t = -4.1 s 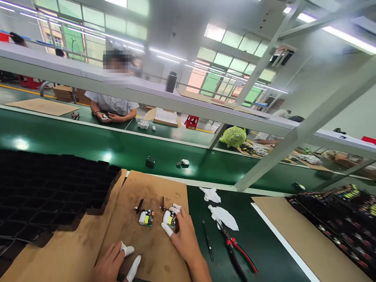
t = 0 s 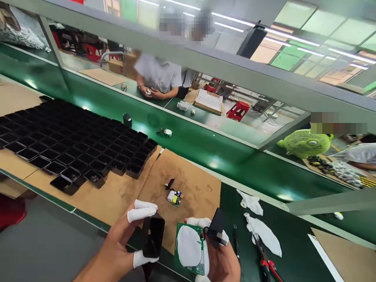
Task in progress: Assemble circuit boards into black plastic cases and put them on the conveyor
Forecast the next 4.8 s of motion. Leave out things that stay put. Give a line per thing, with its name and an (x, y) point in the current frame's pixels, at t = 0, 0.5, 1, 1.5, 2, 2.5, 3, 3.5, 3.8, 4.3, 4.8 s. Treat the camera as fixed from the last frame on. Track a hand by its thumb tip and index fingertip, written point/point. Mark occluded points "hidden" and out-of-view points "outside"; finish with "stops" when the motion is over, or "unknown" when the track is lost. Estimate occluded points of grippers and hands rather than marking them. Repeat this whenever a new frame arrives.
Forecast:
green circuit board with black plug cap: (192, 247) (194, 249) (194, 270) (170, 267) (164, 258) (164, 255) (174, 265) (166, 270) (162, 268) (161, 268) (170, 278)
black plastic case: (152, 237) (145, 224) (159, 256) (152, 254) (150, 251) (151, 250) (153, 251) (150, 261) (148, 260) (147, 261) (150, 262)
left hand: (152, 251)/(150, 213) (133, 220)/(152, 208) outside/(158, 235) (154, 278)/(154, 229) (156, 280)/(155, 226) outside/(157, 227) (155, 275)/(155, 229) outside/(159, 236) outside/(158, 236) outside/(159, 238) outside/(159, 239)
right hand: (197, 271)/(194, 222) (205, 275)/(196, 226) outside/(192, 238) outside/(180, 243) outside/(177, 237) outside/(174, 236) outside/(186, 243) outside/(179, 247) outside/(175, 248) outside/(174, 246) outside/(177, 253)

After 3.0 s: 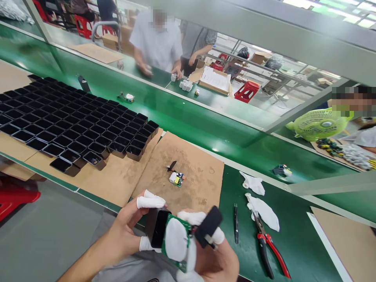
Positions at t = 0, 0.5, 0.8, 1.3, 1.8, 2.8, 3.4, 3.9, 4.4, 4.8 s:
green circuit board with black plug cap: (178, 240) (170, 244) (166, 243) (165, 243) (174, 251) (166, 246) (166, 243) (171, 246) (167, 246) (165, 245)
black plastic case: (157, 227) (154, 236) (152, 235) (151, 236) (154, 237) (151, 240) (151, 237) (153, 236) (151, 238) (150, 239)
left hand: (160, 248)/(159, 208) (163, 256)/(162, 214) (163, 256)/(162, 215) (162, 273)/(162, 217) (162, 260)/(163, 217) (164, 263)/(164, 219) (164, 262)/(163, 217) stops
right hand: (177, 280)/(190, 221) outside/(183, 224) outside/(179, 226) outside/(178, 224) outside/(180, 230) outside/(180, 227) (168, 280)/(182, 224) outside/(186, 224) outside/(180, 227) outside/(179, 227)

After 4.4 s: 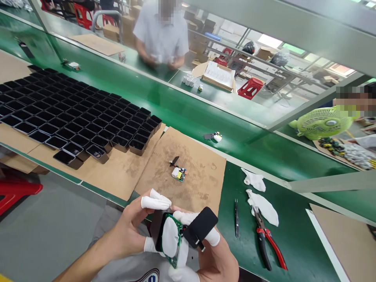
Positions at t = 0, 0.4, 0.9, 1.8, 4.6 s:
green circuit board with black plug cap: (217, 137) (217, 137) (217, 137) (217, 137) (204, 152)
left hand: (169, 250)/(169, 210) (169, 250)/(168, 211) (169, 258)/(167, 212) (168, 251)/(166, 210) unknown
right hand: (172, 273)/(185, 220) (165, 274)/(183, 220) (160, 281)/(181, 218) (163, 269)/(181, 216) (196, 147)/(201, 147)

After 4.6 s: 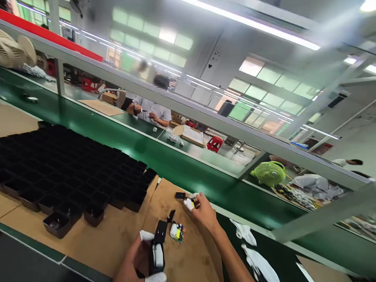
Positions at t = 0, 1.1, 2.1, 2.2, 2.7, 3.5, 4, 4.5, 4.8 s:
green circuit board with black plug cap: hidden (171, 259) (162, 224) (166, 222) (166, 226) (164, 227) (163, 249) (172, 280) (175, 272)
black plastic case: hidden (169, 264) (163, 244) (169, 240) (176, 244) (169, 253) (161, 263) outside (163, 279)
green circuit board with black plug cap: (192, 202) (191, 216) stops
right hand: (185, 197)/(188, 197) (177, 244)/(177, 232) (174, 242)/(170, 237) (178, 236)/(172, 233) (184, 245)/(177, 246) (178, 246)/(171, 243) (172, 259)/(176, 252) (182, 271)/(170, 262) (182, 266)/(177, 259)

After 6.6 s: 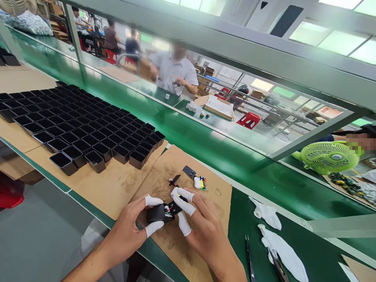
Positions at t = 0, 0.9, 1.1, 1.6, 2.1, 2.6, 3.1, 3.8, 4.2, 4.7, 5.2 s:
green circuit board with black plug cap: (169, 211) (171, 217) (170, 216) (168, 210) (164, 209) (162, 209) (162, 209) (168, 204) (169, 202) (167, 205) (166, 204)
black plastic case: (157, 214) (160, 220) (159, 220) (160, 215) (157, 215) (158, 212) (158, 212) (162, 207) stops
left hand: (160, 219)/(161, 205) (160, 228)/(163, 212) (160, 226)/(162, 210) (159, 220)/(158, 206) (160, 218)/(158, 206) (153, 222)/(162, 205) (144, 227)/(161, 208) (148, 212)/(148, 190) (144, 204)/(141, 188) (145, 204)/(143, 189) (145, 205)/(144, 190)
right hand: (185, 209)/(170, 195) (182, 205)/(181, 196) (179, 210)/(179, 193) (184, 213)/(174, 218) (171, 215)/(165, 210) (168, 218)/(162, 216) (168, 218)/(161, 225) (169, 216)/(160, 209) (170, 213)/(165, 209) (166, 213)/(162, 209) (163, 212)/(159, 209)

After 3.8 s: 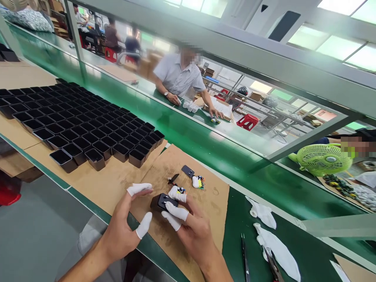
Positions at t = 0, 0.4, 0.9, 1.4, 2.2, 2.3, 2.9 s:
left hand: (147, 209)/(148, 188) (143, 201)/(141, 186) stops

